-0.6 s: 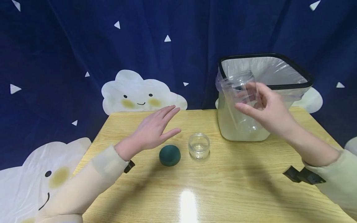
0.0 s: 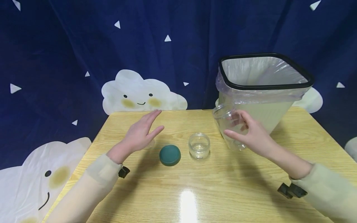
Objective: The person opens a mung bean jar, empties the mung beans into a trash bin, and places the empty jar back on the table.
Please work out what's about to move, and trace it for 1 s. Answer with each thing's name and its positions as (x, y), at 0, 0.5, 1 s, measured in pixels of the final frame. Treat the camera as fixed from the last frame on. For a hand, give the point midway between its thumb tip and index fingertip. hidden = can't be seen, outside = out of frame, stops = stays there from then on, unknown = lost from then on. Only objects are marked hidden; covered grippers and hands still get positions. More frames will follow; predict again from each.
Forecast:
tall clear plastic jar: (231, 127) (228, 140) (227, 147)
left hand: (164, 118) (155, 117) (151, 120)
right hand: (228, 122) (227, 139) (227, 146)

